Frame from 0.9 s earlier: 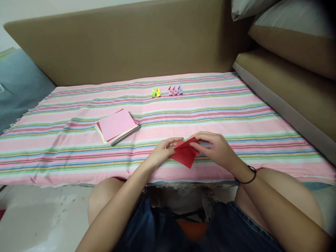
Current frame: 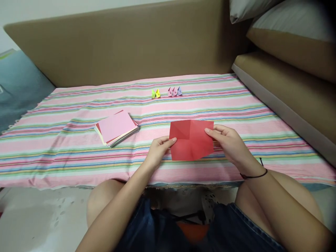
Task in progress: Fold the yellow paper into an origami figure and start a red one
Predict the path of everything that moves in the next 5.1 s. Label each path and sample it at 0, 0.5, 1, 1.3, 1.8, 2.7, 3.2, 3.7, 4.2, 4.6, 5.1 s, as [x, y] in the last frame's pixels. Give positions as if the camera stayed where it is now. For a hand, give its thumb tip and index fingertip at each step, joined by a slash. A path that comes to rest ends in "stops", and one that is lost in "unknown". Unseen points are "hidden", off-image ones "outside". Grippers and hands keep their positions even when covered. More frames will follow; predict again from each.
red origami paper: [191, 140] [189, 139] [191, 137] [190, 132] [184, 131] [186, 135] [185, 129] [186, 141] [183, 147] [181, 148] [183, 149]
left hand: [178, 139]/[180, 141] [174, 139]/[166, 128] [174, 143]/[168, 129] [170, 137]/[166, 132] [161, 130]/[156, 126] [169, 135]/[165, 132] [161, 131]/[158, 128] [182, 142]/[181, 141] [183, 142]/[185, 142] [185, 146]/[182, 143] [185, 148]/[179, 145]
right hand: [205, 130]/[204, 132] [207, 130]/[208, 134] [209, 128]/[210, 133] [209, 128]/[210, 131] [203, 133]/[199, 133] [200, 134]/[196, 134] [206, 130]/[203, 132] [191, 141]/[187, 140] [187, 146]/[183, 142] [186, 147]/[185, 134] [186, 149]/[187, 145]

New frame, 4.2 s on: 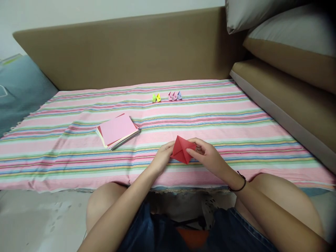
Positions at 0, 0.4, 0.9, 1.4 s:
left hand: [183, 145]/[185, 146] [185, 149]/[182, 146] [186, 151]/[180, 148] [183, 152]/[177, 149]
right hand: [188, 149]/[184, 145] [186, 150]/[186, 137] [186, 152]/[187, 149] [194, 150]/[195, 143]

